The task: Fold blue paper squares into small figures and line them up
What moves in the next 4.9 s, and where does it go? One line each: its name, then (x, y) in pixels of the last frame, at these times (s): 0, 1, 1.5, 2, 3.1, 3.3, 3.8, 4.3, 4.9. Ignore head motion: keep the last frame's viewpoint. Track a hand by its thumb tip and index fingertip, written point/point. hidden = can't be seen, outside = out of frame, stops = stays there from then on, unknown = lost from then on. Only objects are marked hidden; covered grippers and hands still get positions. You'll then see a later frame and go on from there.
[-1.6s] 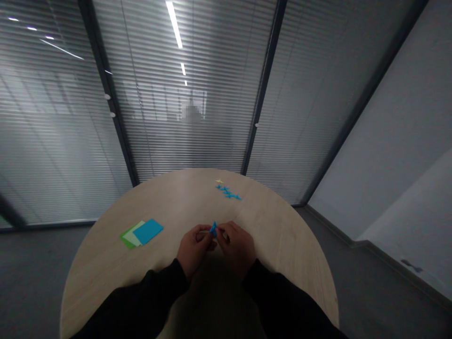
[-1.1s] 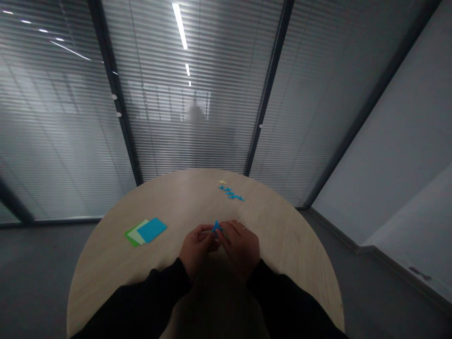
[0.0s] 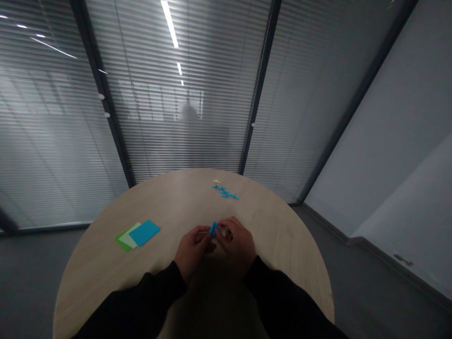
right hand: (216, 230)/(216, 227) (218, 229)/(218, 229) (215, 233)/(213, 231) (218, 235)/(210, 233) (208, 239)/(215, 237) (215, 236)/(216, 234) (214, 235)/(215, 233) (214, 234)/(215, 234) (215, 234)/(214, 231)

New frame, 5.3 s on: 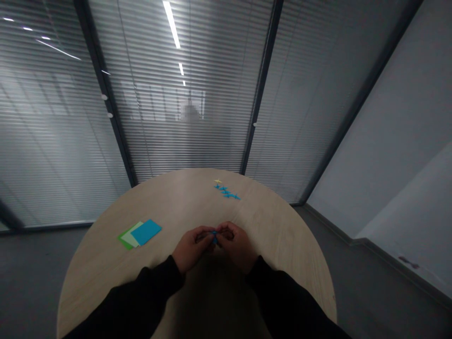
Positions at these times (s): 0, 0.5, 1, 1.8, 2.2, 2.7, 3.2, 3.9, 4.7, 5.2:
right hand: (216, 235)/(216, 233) (215, 234)/(217, 231) (217, 240)/(213, 241) (217, 242)/(218, 237) (216, 237)/(218, 238) (215, 236)/(218, 238) (216, 240)/(218, 239) (216, 241)/(219, 241) stops

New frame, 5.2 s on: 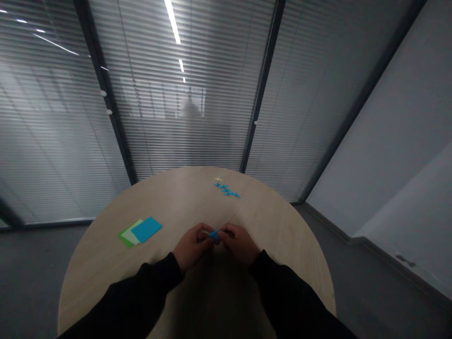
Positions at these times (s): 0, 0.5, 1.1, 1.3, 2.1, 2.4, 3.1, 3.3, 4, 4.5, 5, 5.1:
right hand: (217, 233)/(218, 240) (218, 233)/(219, 239) (217, 236)/(217, 239) (218, 234)/(219, 239) (214, 238)/(216, 239) (214, 238)/(215, 236) (216, 234)/(218, 228) (217, 233)/(218, 229) (215, 231)/(216, 233) (217, 228)/(217, 234) stops

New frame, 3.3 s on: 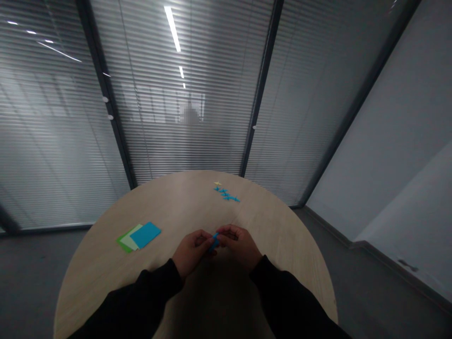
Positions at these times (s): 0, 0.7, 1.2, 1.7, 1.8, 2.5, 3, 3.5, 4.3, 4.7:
folded blue paper: (215, 241) (215, 243) (215, 241) (215, 241) (214, 240) (215, 236) (210, 233) (214, 242) stops
left hand: (217, 239)/(213, 242) (216, 239)/(212, 243) (216, 239)/(214, 242) (217, 243)/(216, 237) (217, 244)/(216, 236) (216, 239)/(214, 231) (214, 234)/(213, 237) (216, 242)/(215, 248) (218, 245)/(216, 252) (219, 243)/(217, 253)

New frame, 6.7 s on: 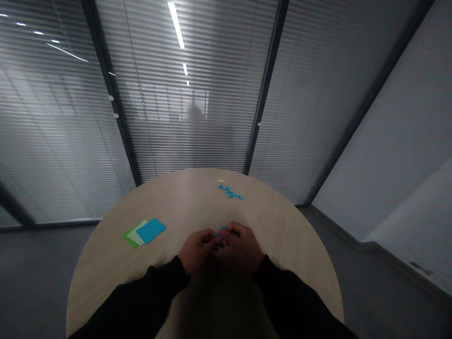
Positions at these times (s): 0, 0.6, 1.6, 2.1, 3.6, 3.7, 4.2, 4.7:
left hand: (222, 238)/(222, 243) (217, 230)/(212, 228) (218, 230)/(217, 233) (218, 231)/(219, 229) stops
right hand: (219, 231)/(225, 239) (218, 231)/(218, 235) (217, 234)/(218, 232) (218, 236)/(217, 236) stops

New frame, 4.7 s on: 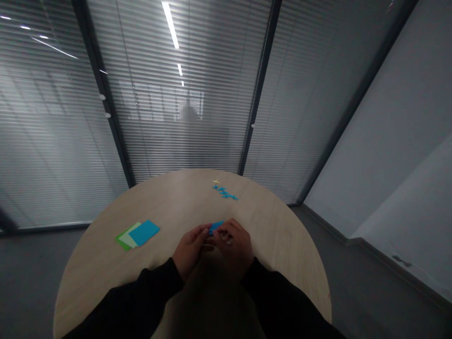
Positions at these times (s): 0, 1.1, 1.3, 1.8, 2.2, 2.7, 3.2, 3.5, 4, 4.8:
left hand: (211, 230)/(214, 227) (212, 231)/(211, 227) (211, 231)/(210, 226) (210, 232)/(211, 228) (208, 235)/(211, 230) (212, 239)/(216, 226) (213, 236)/(219, 231) (211, 236)/(220, 232) (211, 232)/(218, 227) (209, 232)/(208, 228)

